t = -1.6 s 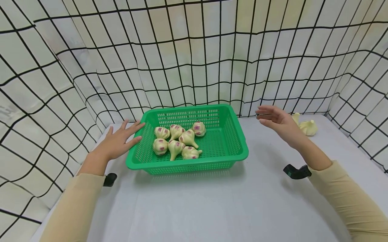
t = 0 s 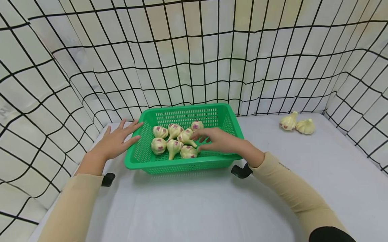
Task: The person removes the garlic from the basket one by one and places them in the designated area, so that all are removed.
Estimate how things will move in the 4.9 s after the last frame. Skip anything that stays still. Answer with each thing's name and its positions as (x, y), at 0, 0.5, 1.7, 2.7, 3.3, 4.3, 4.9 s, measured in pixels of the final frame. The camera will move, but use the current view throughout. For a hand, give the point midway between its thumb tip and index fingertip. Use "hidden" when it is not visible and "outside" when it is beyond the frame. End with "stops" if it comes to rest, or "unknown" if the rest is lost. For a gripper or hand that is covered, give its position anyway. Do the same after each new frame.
white garlic bulb with purple marks: (189, 153) (189, 153) (190, 151) (199, 143) (204, 147) (204, 138) (216, 125)
right hand: (188, 144) (183, 148) (182, 149) (193, 141) (196, 147) (195, 136) (207, 125)

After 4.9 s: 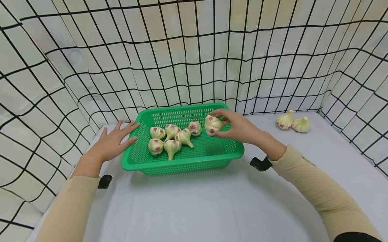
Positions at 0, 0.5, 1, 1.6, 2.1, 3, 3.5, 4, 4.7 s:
white garlic bulb with purple marks: (213, 125) (227, 120) (241, 118) (256, 115) (271, 115) (304, 113) (315, 116) (320, 119) (326, 123)
right hand: (205, 125) (218, 120) (231, 117) (246, 115) (260, 114) (292, 110) (302, 112) (308, 114) (315, 118)

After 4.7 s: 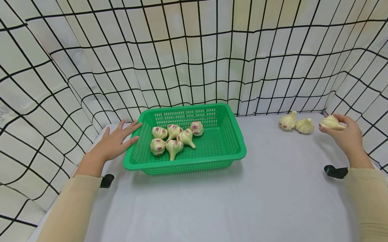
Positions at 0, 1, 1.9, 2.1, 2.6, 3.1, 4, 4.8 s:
right hand: (319, 119) (318, 123) (317, 122) (317, 123) (318, 125) (325, 124) (308, 111) (265, 110)

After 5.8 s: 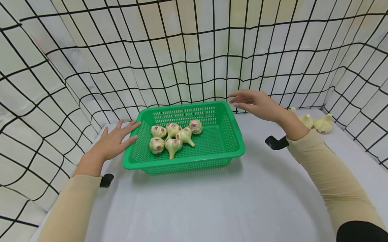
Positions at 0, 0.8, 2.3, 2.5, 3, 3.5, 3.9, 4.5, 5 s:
white garlic bulb with purple marks: (196, 127) (196, 127) (196, 126) (196, 127) (198, 128) (200, 128) (198, 124) (194, 118) (194, 112)
right hand: (224, 102) (197, 99) (185, 124) (186, 125) (189, 125) (189, 126) (189, 123) (186, 119) (188, 114)

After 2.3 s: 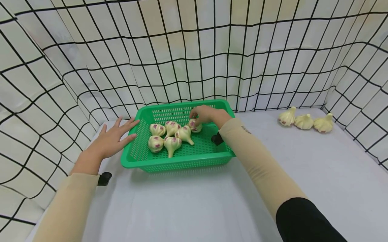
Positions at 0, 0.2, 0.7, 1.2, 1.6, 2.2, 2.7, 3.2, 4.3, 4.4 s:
white garlic bulb with purple marks: (195, 125) (196, 126) (198, 126) (200, 126) (197, 123) (193, 116) (194, 110) (201, 108) (228, 113) (231, 112)
right hand: (184, 122) (185, 124) (188, 123) (189, 125) (188, 121) (186, 117) (188, 112) (195, 110) (225, 114) (227, 114)

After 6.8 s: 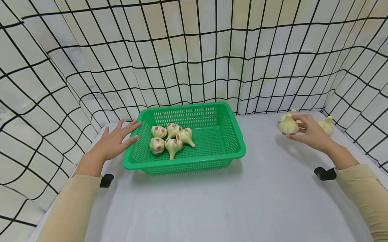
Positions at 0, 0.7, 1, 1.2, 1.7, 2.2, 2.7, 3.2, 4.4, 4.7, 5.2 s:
white garlic bulb with purple marks: (289, 126) (293, 131) (295, 134) (296, 134) (295, 134) (295, 134) (291, 135) stops
right hand: (280, 127) (287, 132) (288, 135) (289, 135) (288, 135) (289, 135) (290, 134) (296, 129) (264, 115) (249, 110) (226, 107)

